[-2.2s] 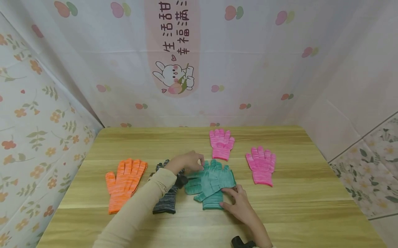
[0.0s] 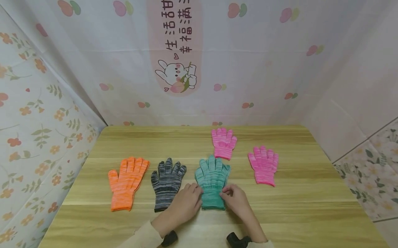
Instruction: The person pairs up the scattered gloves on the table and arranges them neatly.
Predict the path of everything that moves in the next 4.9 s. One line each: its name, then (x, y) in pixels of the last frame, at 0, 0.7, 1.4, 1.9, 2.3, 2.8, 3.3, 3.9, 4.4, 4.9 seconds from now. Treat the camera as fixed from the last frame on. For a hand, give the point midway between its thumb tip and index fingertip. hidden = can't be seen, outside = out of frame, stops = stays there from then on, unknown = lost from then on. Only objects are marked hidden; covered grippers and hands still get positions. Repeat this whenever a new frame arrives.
left hand: (204, 197) (202, 197) (204, 195) (209, 191) (204, 182) (210, 180) (209, 167) (207, 162) (211, 158) (210, 159)
right hand: (224, 194) (227, 195) (229, 194) (225, 188) (225, 186) (226, 188) (225, 188) (224, 188) stops

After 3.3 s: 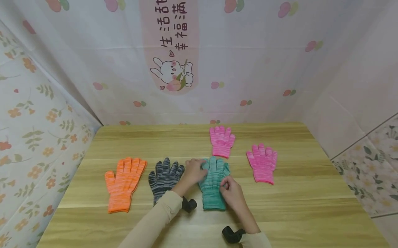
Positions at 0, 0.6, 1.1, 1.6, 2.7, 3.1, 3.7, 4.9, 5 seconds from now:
pink knit glove: (262, 163) (262, 163) (262, 163) (262, 163) (262, 163) (262, 163) (262, 163) (258, 175) (258, 177)
left hand: (208, 166) (205, 161) (209, 157) (208, 159) (213, 202) (210, 198) (208, 198) (254, 192) (253, 194)
right hand: (223, 188) (223, 188) (222, 187) (220, 187) (229, 165) (220, 178) (224, 188) (260, 198) (261, 200)

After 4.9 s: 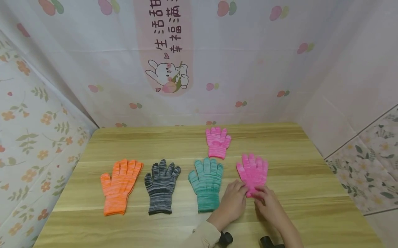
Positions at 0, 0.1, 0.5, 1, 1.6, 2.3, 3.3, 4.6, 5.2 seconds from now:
pink knit glove: (254, 175) (253, 177) (256, 183) (253, 182) (254, 183) (253, 185) (253, 185) (253, 185) hidden
pink knit glove: (218, 143) (218, 143) (218, 143) (218, 143) (218, 143) (218, 142) (239, 137) (256, 177) (255, 181)
left hand: (249, 192) (248, 194) (247, 201) (247, 201) (245, 187) (224, 163) (242, 132) (264, 198) (263, 204)
right hand: (256, 198) (256, 200) (262, 201) stops

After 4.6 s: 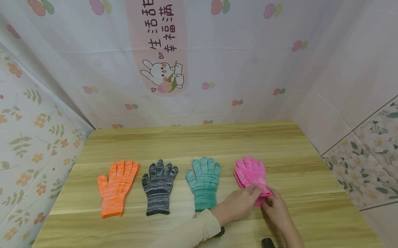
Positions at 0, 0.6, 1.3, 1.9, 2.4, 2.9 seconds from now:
left hand: (261, 196) (260, 202) (248, 198) (247, 197) (248, 195) (230, 196)
right hand: (263, 199) (268, 197) (268, 188) (264, 184) (265, 180) (264, 181)

